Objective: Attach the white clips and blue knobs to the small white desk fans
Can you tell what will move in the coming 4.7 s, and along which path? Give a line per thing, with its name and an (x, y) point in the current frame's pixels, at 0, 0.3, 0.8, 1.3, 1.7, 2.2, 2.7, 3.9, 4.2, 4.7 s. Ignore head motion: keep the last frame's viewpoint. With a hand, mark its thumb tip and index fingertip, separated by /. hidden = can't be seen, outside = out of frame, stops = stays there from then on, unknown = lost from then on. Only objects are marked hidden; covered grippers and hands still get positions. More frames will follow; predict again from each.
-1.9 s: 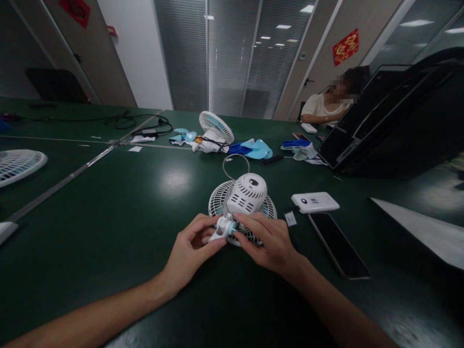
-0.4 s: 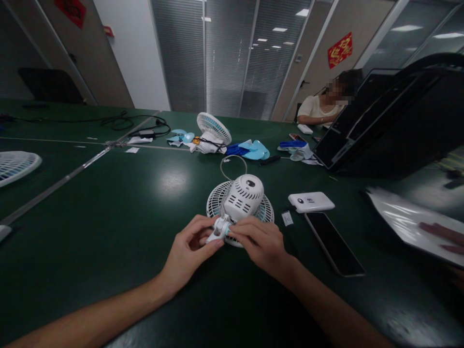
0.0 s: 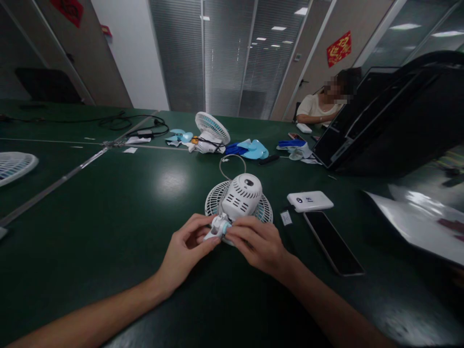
right hand: (234, 238)/(228, 232) (239, 241)/(229, 235) (237, 240)/(227, 236) (233, 234)/(227, 229) (233, 236)/(232, 235) (239, 236)/(233, 232) (242, 231)/(233, 228) (235, 233)/(230, 227) stops

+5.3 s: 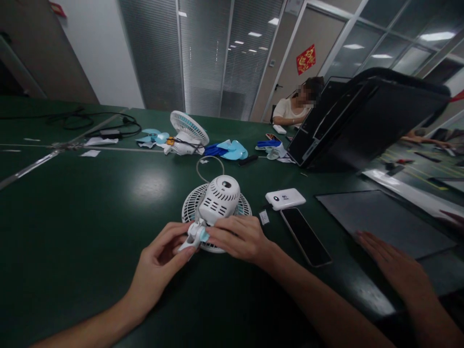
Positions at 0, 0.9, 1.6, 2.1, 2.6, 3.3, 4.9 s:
right hand: (213, 241)/(209, 233) (207, 241)/(212, 239) (213, 243)/(206, 239) (210, 250)/(203, 240) (211, 241)/(207, 241) (209, 246)/(209, 241) (217, 227)/(219, 235)

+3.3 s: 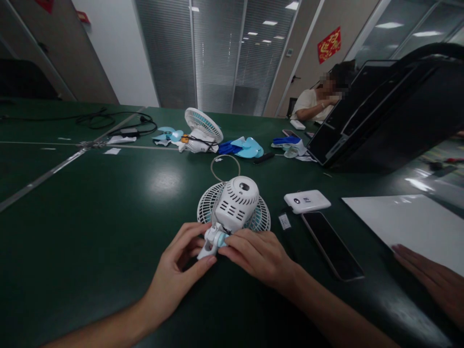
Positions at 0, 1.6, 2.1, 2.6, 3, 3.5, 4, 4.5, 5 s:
small white desk fan: (236, 207) hidden hidden (97, 155) (187, 174) (248, 214) (248, 211) stops
white plastic clip: (210, 243) hidden hidden (68, 171) (158, 186) (211, 231) (196, 244) (205, 228) (206, 228)
light blue knob: (222, 240) hidden hidden (100, 186) (163, 202) (186, 227) (216, 260) (231, 242) (224, 239)
right hand: (228, 249)/(228, 244) (235, 230)/(237, 238) (234, 230)/(235, 238) (231, 233)/(232, 240) (226, 240)/(219, 230) (215, 259)/(214, 247) (218, 268)/(221, 259) (234, 249)/(229, 234) (229, 248)/(222, 229)

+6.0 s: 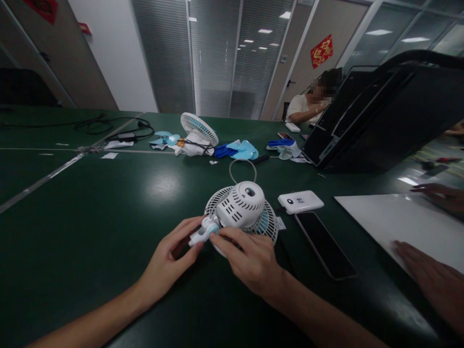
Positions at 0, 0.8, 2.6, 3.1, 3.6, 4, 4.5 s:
light blue knob: (213, 231) (215, 233) (215, 237) (215, 237) (215, 235) (216, 237) (219, 239)
left hand: (201, 244)/(208, 222) (202, 244)/(209, 224) (203, 245)/(210, 225) (203, 245)/(210, 225) (203, 244)/(209, 225) (206, 250)/(212, 233) (206, 252)/(214, 234)

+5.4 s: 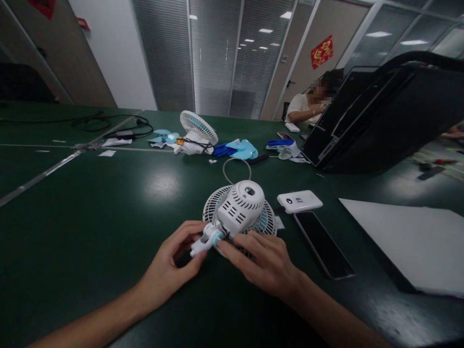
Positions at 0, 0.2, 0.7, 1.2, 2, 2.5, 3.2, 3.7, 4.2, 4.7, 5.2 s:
right hand: (233, 250)/(220, 244) (226, 247)/(223, 242) (232, 250)/(220, 243) (229, 249)/(220, 243) (228, 249)/(219, 243) (224, 245)/(225, 245) (223, 246)/(226, 248) (227, 250)/(220, 245) (233, 249)/(218, 244) (225, 245)/(225, 245) (225, 250)/(222, 244)

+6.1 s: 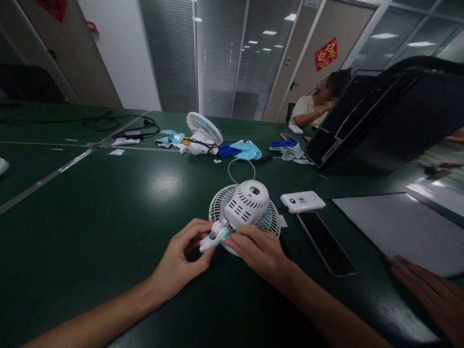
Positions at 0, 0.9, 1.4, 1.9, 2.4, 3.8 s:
small white desk fan: (246, 209) (246, 209) (247, 209) (247, 209) (247, 209) (102, 153)
white plastic clip: (212, 237) (213, 237) (214, 239) (213, 238) (214, 239) (71, 168)
light blue knob: (225, 234) (225, 237) (227, 237) (227, 238) (227, 238) (79, 166)
left hand: (213, 249)/(220, 231) (214, 247)/(220, 230) (215, 251)/(221, 234) (214, 250)/(220, 233) (214, 251)/(221, 235) (96, 167)/(71, 161)
right hand: (231, 243)/(231, 239) (232, 245)/(232, 242) (235, 244)/(230, 238) (235, 249)/(231, 237) (238, 250)/(230, 245) (239, 248)/(246, 255)

